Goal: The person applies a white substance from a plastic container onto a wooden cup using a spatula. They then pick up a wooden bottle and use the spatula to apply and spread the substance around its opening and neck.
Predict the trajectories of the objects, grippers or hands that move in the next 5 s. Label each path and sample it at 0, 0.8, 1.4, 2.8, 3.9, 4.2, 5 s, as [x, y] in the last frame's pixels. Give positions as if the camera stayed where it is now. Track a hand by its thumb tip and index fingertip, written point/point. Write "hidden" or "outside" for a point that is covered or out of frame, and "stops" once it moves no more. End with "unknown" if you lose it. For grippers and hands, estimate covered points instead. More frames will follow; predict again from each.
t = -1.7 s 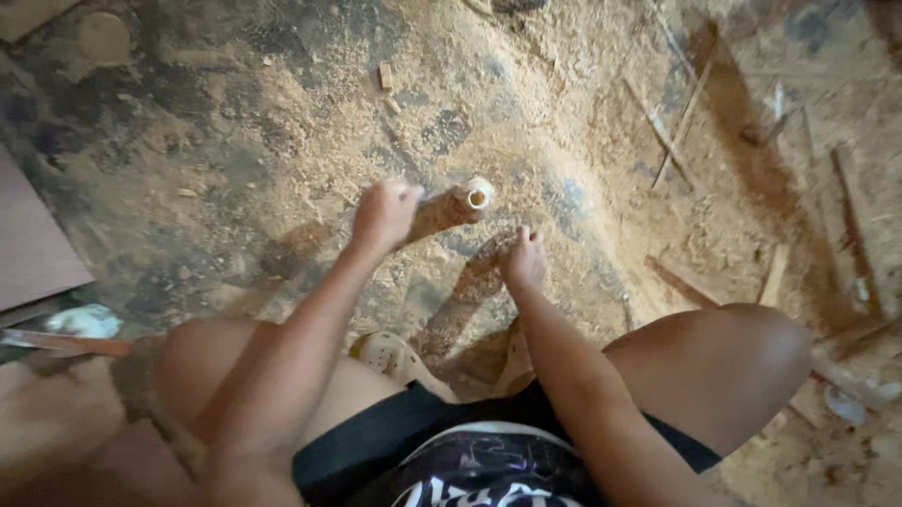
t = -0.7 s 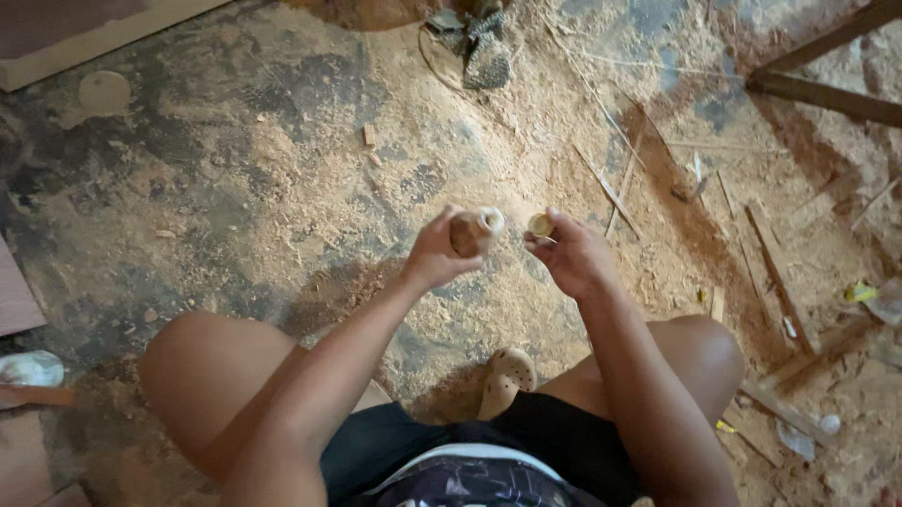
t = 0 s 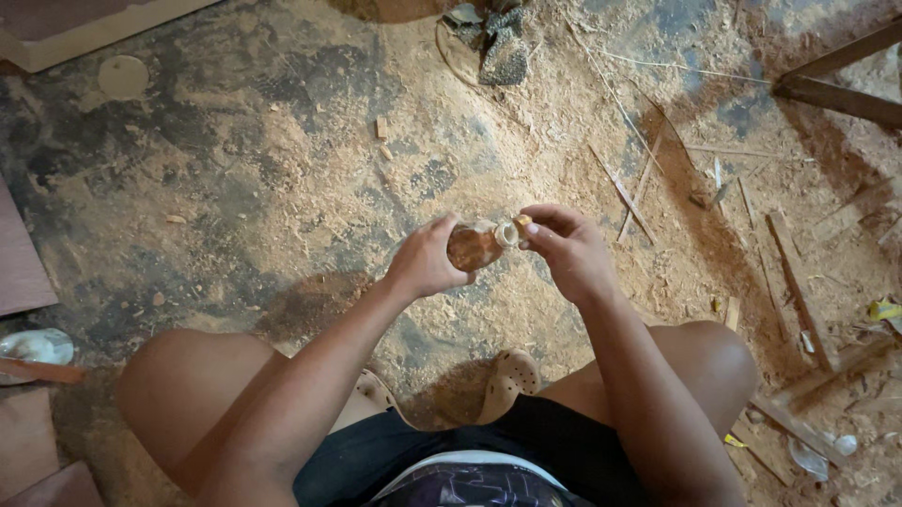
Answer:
clear plastic bottle with brown contents: [471, 246] [466, 253] [463, 255] [450, 295] [464, 260] [464, 263] [456, 254]
yellow bottle cap: [523, 224] [512, 238] [512, 238] hidden [496, 244] stops
left hand: [470, 278]/[455, 221] [466, 287]/[457, 222] [466, 284]/[461, 238] [471, 328]/[484, 276] [479, 303]/[476, 241] [485, 302]/[478, 237] [480, 292]/[458, 226]
right hand: [530, 227]/[523, 214] [514, 248]/[514, 225] [503, 244]/[520, 238] [499, 257]/[518, 258] [536, 230]/[528, 245] [508, 260]/[513, 249] [500, 249]/[508, 244]

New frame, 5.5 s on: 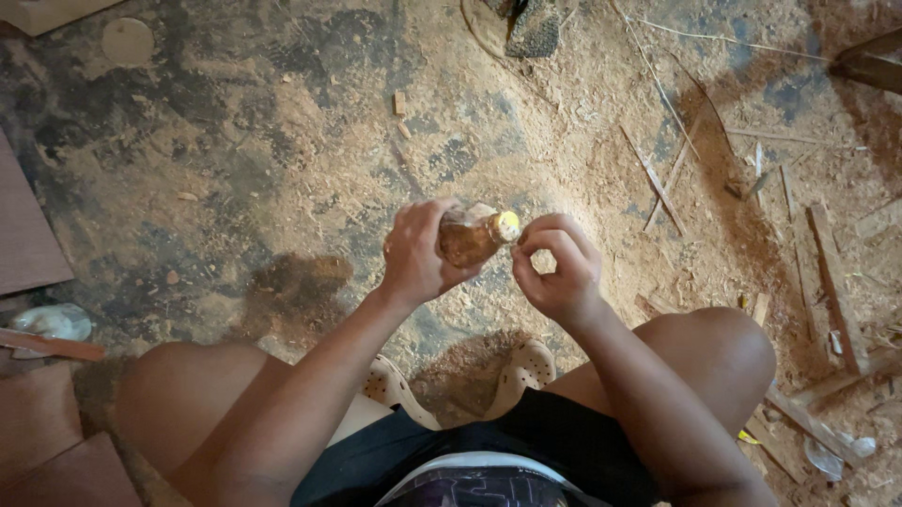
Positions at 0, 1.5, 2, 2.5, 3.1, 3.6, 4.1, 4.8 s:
clear plastic bottle with brown contents: [465, 237] [457, 224] [468, 233] [549, 200] [593, 148] [559, 200] [571, 163] [599, 160]
yellow bottle cap: [506, 225] [491, 212] [460, 162] [611, 108] [673, 59] [615, 117] [640, 69] [655, 87]
left hand: [488, 267]/[457, 203] [480, 253]/[451, 192] [486, 260]/[458, 174] [461, 218]/[430, 167] [462, 216]/[438, 181] [451, 227]/[452, 228] [454, 227]/[456, 228] [467, 254]/[459, 255]
right hand: [517, 244]/[526, 248] [520, 226]/[526, 226] [455, 281]/[470, 213] [530, 214]/[546, 180] [549, 209]/[570, 172] [540, 210]/[560, 176] [532, 202]/[555, 164] [565, 182]/[599, 145]

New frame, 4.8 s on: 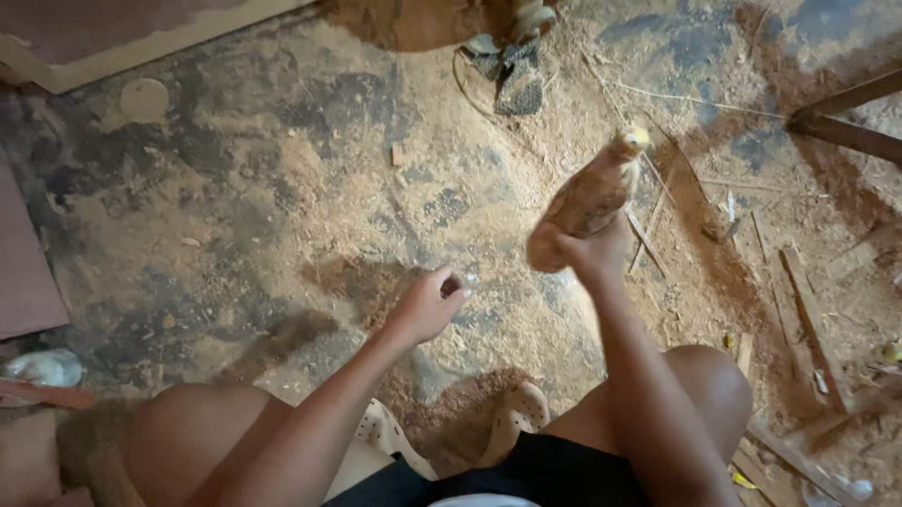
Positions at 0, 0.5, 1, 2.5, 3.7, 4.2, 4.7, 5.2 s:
clear plastic bottle with brown contents: [588, 203] [563, 224] [576, 211] [532, 259] [522, 253] [529, 254] [538, 249] [545, 250]
yellow bottle cap: [634, 139] [610, 143] [640, 135] [552, 186] [531, 199] [543, 211] [558, 203] [573, 206]
left hand: [468, 291]/[460, 292] [473, 296]/[463, 304] [472, 301]/[466, 306] [461, 327]/[445, 314] [460, 342]/[448, 314] [460, 346]/[454, 315] [467, 340]/[459, 308] [471, 333]/[464, 305]
right hand: [558, 223]/[587, 190] [538, 245]/[555, 223] [548, 243]/[578, 207] [516, 272]/[553, 219] [503, 277]/[533, 238] [505, 281]/[535, 240] [503, 278]/[540, 230] [508, 277]/[539, 240]

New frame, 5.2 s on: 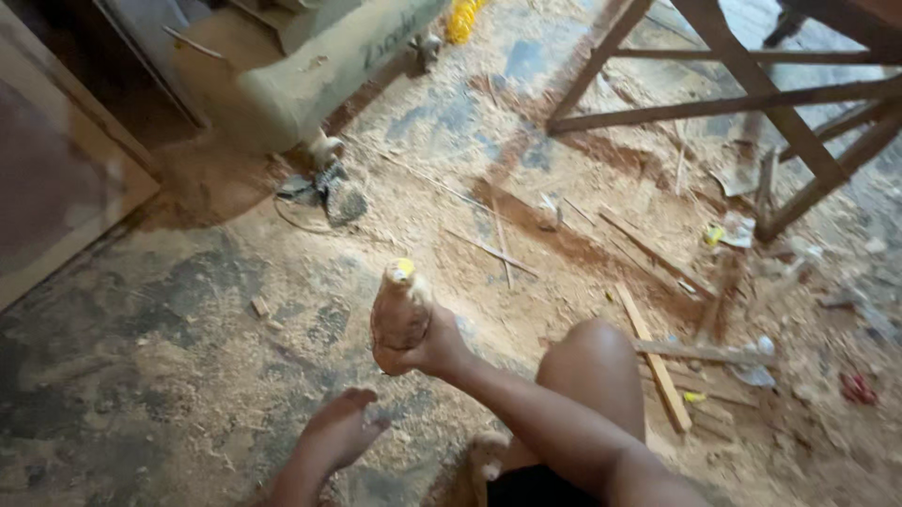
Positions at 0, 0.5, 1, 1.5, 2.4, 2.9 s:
clear plastic bottle with brown contents: [400, 315] [399, 316] [382, 319] [375, 333] [269, 294] [275, 292]
yellow bottle cap: [400, 270] [391, 275] [356, 284] [346, 297] [265, 282] [259, 267]
left hand: [386, 424]/[371, 402] [387, 428]/[375, 399] [388, 432]/[376, 406] [378, 438]/[366, 416] [294, 289]/[252, 288] [311, 310]/[252, 310]
right hand: [381, 356]/[393, 310] [380, 357]/[394, 301] [384, 358]/[398, 310] [376, 361]/[382, 320] [359, 400]/[364, 347] [377, 327]/[364, 323]

